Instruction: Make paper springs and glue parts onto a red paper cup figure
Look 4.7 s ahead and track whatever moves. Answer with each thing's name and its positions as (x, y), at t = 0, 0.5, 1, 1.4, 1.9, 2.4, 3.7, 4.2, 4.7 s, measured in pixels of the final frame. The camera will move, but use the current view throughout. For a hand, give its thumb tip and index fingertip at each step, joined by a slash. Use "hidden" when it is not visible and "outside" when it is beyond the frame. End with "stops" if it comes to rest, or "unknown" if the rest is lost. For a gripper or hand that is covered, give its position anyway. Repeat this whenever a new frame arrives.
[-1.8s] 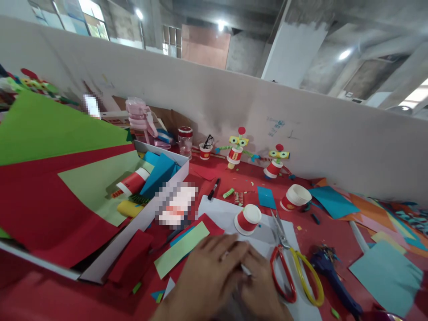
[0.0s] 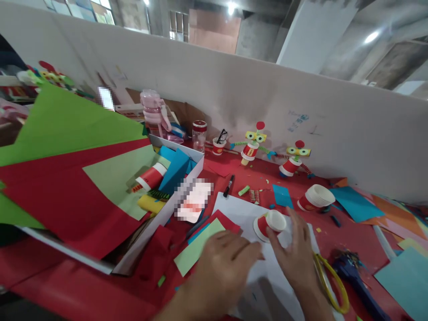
red and white paper cup: (270, 225) (266, 225) (266, 225) (266, 225) (269, 224) (291, 220) (275, 218) (256, 204) hidden
short blue paper tube: hidden hidden hidden (139, 199) (238, 238) (263, 229) stops
left hand: (244, 249)/(258, 248) (125, 214)/(153, 203) (121, 219)/(152, 210) (135, 205)/(147, 183) (236, 243)/(244, 229) (253, 232)/(258, 212) (282, 236)/(268, 199) (249, 196)/(258, 199) unknown
right hand: (272, 228)/(289, 208) (246, 262)/(235, 253) (240, 258)/(228, 250) (242, 259)/(229, 250) (264, 227)/(277, 204) (284, 225)/(304, 208) (313, 223)/(298, 223) (261, 239)/(271, 210) (265, 252)/(295, 219)

